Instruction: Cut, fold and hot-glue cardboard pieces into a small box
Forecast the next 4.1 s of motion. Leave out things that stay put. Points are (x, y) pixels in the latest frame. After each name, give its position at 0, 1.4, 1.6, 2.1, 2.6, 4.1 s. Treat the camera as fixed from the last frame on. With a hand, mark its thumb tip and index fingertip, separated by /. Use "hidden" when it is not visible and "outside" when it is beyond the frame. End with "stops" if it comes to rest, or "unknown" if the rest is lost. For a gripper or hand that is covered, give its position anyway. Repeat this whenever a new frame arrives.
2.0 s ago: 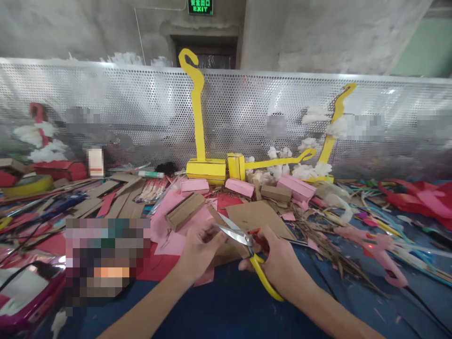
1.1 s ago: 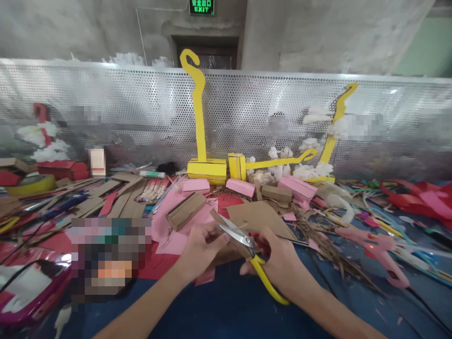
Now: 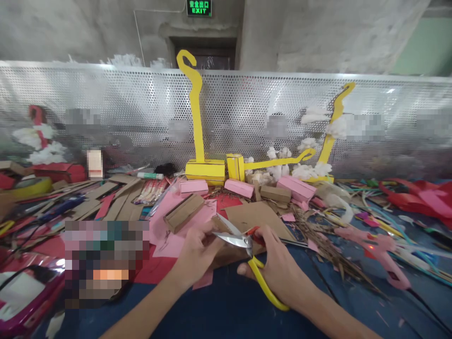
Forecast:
narrow brown cardboard strip: (220, 228) (228, 243) (231, 250) (232, 243) (226, 235) (233, 249)
right hand: (244, 266)/(251, 241) (241, 266)/(253, 246) (240, 265)/(256, 249) (240, 261)/(261, 252) (244, 266)/(253, 245) (239, 262)/(262, 251)

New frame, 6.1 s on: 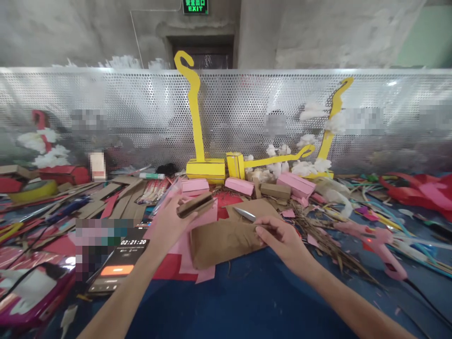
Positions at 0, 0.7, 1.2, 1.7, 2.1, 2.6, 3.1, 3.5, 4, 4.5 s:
faceted brown cardboard box: (195, 205) (234, 228) (236, 231) (236, 232) (235, 233) (239, 229) (240, 227) (245, 227) (242, 231) (238, 231)
left hand: (198, 211)/(190, 202) (229, 231)/(227, 213) (229, 231)/(228, 218) (228, 227)/(230, 219) (228, 227)/(231, 220) (225, 225)/(227, 218) (221, 223)/(224, 218) (226, 230)/(228, 224) (233, 238)/(231, 219) (234, 239)/(232, 223)
right hand: (257, 228)/(254, 228) (264, 223)/(261, 221) (260, 223)/(257, 225) (259, 223)/(257, 226) (259, 223)/(257, 226) (259, 224)/(258, 219) (264, 223)/(267, 220) (259, 229)/(258, 212) (256, 235)/(253, 219) (264, 230)/(251, 212)

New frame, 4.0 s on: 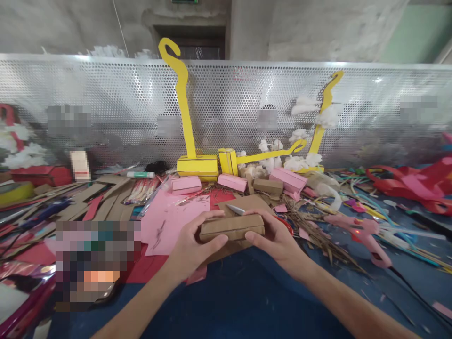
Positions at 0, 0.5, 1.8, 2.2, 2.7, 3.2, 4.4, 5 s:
narrow brown cardboard strip: (232, 224) (229, 225) (234, 228) (237, 229) (228, 244) (234, 267) (245, 263) (242, 249)
faceted brown cardboard box: (232, 230) (229, 230) (234, 236) (235, 237) (220, 251) (224, 268) (223, 263) (223, 252)
left hand: (224, 236)/(223, 217) (225, 238)/(224, 221) (222, 234)/(222, 225) (220, 233)/(222, 224) (222, 232)/(214, 215) (231, 259)/(222, 224) (244, 288)/(231, 247) (234, 262)/(231, 226)
right hand: (247, 232)/(245, 216) (256, 227)/(243, 209) (244, 235)/(239, 228) (247, 235)/(241, 225) (236, 259)/(228, 230) (234, 271)/(240, 259) (242, 279)/(248, 262) (248, 251)/(247, 251)

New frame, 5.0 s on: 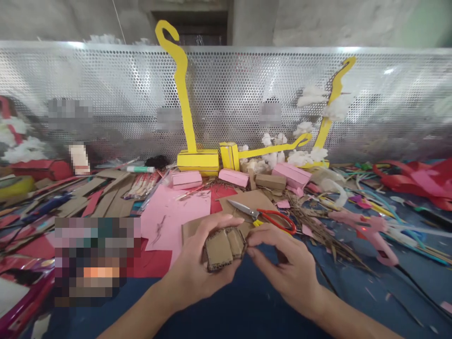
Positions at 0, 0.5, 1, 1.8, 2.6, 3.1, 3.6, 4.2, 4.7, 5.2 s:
narrow brown cardboard strip: (244, 246) (243, 246) (244, 246) (264, 235) (247, 264) (239, 211) (229, 229) (224, 235) (225, 226) (235, 206)
faceted brown cardboard box: (225, 249) (224, 249) (224, 251) hidden (212, 238) (221, 233) (216, 236) (215, 240) (217, 238) (222, 232)
right hand: (250, 249)/(250, 249) (247, 253)/(247, 246) (246, 258)/(248, 250) (263, 211)/(261, 203) (255, 223)/(247, 217) (256, 231)/(259, 232) (245, 257)/(236, 253) (238, 270)/(232, 264) (238, 245)/(241, 240) (260, 223)/(248, 207)

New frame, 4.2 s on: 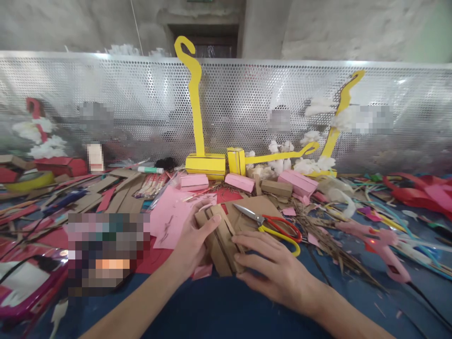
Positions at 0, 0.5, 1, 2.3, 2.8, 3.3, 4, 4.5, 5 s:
narrow brown cardboard strip: (230, 237) (232, 228) (242, 210) (236, 222) (235, 230) (236, 222) (244, 221) (243, 224) (241, 234)
faceted brown cardboard box: (222, 242) (223, 240) (229, 235) (234, 232) (233, 234) (233, 232) (243, 228) (243, 230) (243, 240)
left hand: (220, 215)/(208, 203) (222, 220)/(213, 206) (221, 221)/(218, 209) (226, 231)/(226, 223) (225, 233)/(223, 220) (224, 230)/(224, 224) (221, 227)/(226, 221) (227, 229)/(230, 221) unknown
right hand: (243, 273)/(238, 266) (243, 248)/(247, 243) (266, 227)/(254, 212) (257, 238)/(252, 230) (256, 239)/(254, 232) (254, 238)/(250, 231) (260, 231)/(253, 217) (261, 233)/(255, 219) (259, 237)/(257, 221)

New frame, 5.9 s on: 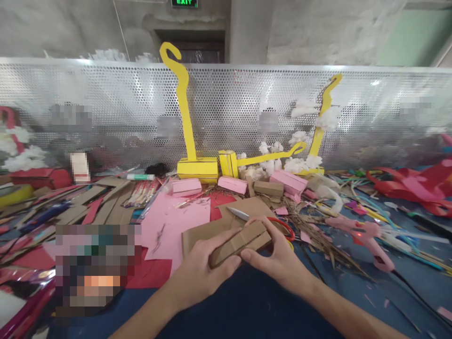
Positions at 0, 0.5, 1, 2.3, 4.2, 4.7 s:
narrow brown cardboard strip: (237, 241) (236, 242) (240, 253) (242, 232) (236, 232) (239, 246)
left hand: (238, 259)/(243, 229) (235, 262)/(241, 231) (234, 266)/(244, 233) (227, 256)/(230, 227) (223, 252)/(225, 227) (229, 259)/(236, 234)
right hand: (244, 250)/(246, 228) (257, 239)/(249, 229) (247, 262)/(248, 234) (260, 241)/(254, 224) (271, 232)/(254, 216) (242, 257)/(243, 232)

